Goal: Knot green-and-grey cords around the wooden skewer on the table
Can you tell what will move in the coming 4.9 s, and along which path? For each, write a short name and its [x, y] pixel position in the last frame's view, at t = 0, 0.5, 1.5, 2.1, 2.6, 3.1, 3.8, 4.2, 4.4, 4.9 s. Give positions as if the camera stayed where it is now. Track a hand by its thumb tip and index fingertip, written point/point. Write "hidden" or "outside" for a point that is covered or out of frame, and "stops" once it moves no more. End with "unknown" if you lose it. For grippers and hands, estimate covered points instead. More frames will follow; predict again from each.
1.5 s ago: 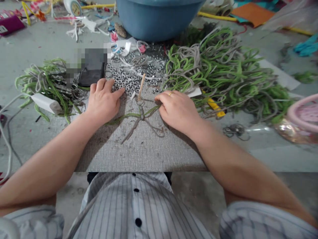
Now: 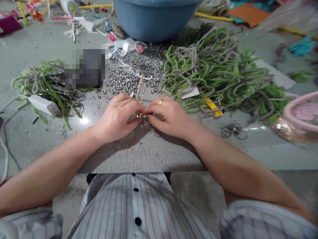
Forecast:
small silver metal nut: [139, 116] [142, 122] [140, 117] hidden hidden hidden hidden [142, 122] stops
left hand: [139, 116]/[140, 116] [140, 122]/[143, 121] [133, 117]/[139, 116] [127, 107]/[132, 107] [146, 119]/[142, 114] [141, 117]/[141, 119] [140, 117]/[139, 119] [136, 124]/[134, 125] stops
right hand: [148, 115]/[142, 118] [150, 122]/[149, 127] [160, 105]/[152, 108] [166, 108]/[166, 111] [146, 108]/[151, 110] [147, 105]/[148, 105] [145, 116]/[142, 118] [148, 121]/[146, 124] [149, 122]/[148, 125] [146, 122]/[146, 126]

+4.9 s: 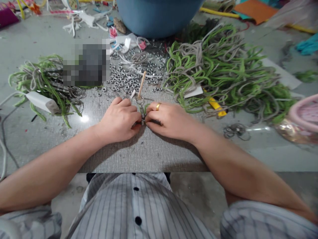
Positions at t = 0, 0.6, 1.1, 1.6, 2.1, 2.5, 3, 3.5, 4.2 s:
green-and-grey knotted cord piece: [143, 114] [142, 114] [142, 113] [139, 116] [138, 116] [137, 117] [135, 116] [135, 114] [139, 114]
left hand: [137, 124]/[135, 123] [137, 121]/[134, 124] [137, 122]/[134, 125] [125, 117]/[122, 120] [117, 117]/[115, 120] [117, 120]/[114, 121] [106, 120]/[105, 124] [131, 107]/[130, 111] [138, 104]/[134, 108]
right hand: [147, 121]/[147, 125] [145, 123]/[145, 124] [143, 124]/[146, 122] [143, 124]/[144, 121] [144, 123]/[144, 120] [142, 124]/[142, 119] [136, 139]/[129, 121] [136, 133]/[132, 120] [143, 115]/[140, 117]

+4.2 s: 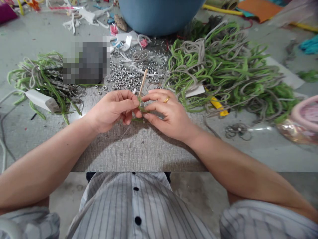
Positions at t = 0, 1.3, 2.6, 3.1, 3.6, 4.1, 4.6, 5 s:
left hand: [139, 102]/[135, 107] [142, 112]/[141, 115] [136, 120]/[136, 124] [135, 119]/[138, 123] [138, 117]/[140, 120] [139, 118]/[141, 121] [137, 121]/[138, 123] [136, 120]/[136, 123]
right hand: [144, 113]/[141, 116] [147, 112]/[147, 118] [143, 125]/[146, 123] [143, 123]/[144, 121] [145, 117]/[145, 120] [146, 117]/[152, 123] [146, 122]/[145, 120] [144, 122]/[144, 121]

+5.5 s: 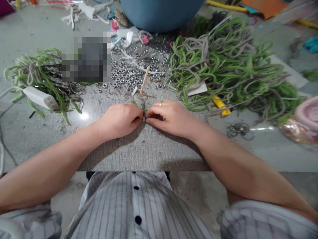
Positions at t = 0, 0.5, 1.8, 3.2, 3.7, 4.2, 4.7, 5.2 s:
left hand: [137, 118]/[138, 121] [137, 120]/[137, 120] [128, 117]/[127, 118] [116, 117]/[118, 122] [143, 120]/[145, 117] [142, 120]/[139, 122] [142, 119]/[141, 119] [142, 119]/[143, 120]
right hand: [147, 119]/[149, 122] [148, 120]/[150, 123] [146, 124]/[150, 123] [170, 114]/[171, 116] [156, 116]/[155, 118] [157, 115]/[157, 117] [157, 115]/[157, 116] [159, 123]/[151, 125]

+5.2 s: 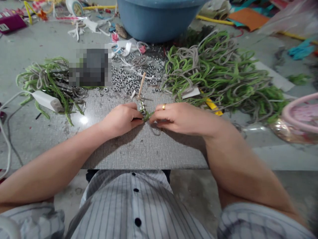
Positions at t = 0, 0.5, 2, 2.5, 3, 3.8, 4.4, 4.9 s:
right hand: [157, 123]/[150, 126] [147, 127]/[148, 130] [146, 119]/[144, 121] [145, 118]/[146, 122] [146, 117]/[147, 119] [147, 121]/[145, 121] [150, 128]/[146, 116] [145, 121]/[146, 114]

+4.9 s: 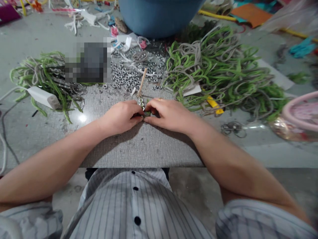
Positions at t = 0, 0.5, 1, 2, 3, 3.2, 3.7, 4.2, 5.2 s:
left hand: [139, 117]/[142, 117] [140, 118]/[142, 117] [141, 118]/[142, 117] [137, 106]/[141, 113] [139, 112]/[138, 115] [138, 112]/[138, 115] [137, 115]/[139, 117] [138, 119]/[141, 121] [138, 115]/[137, 120]
right hand: [145, 118]/[146, 112] [149, 130]/[146, 112] [153, 133]/[147, 113] [132, 127]/[126, 127] [144, 109]/[143, 111] [145, 111]/[144, 111] [142, 121]/[143, 118] [143, 124]/[147, 122] [146, 120]/[145, 117]

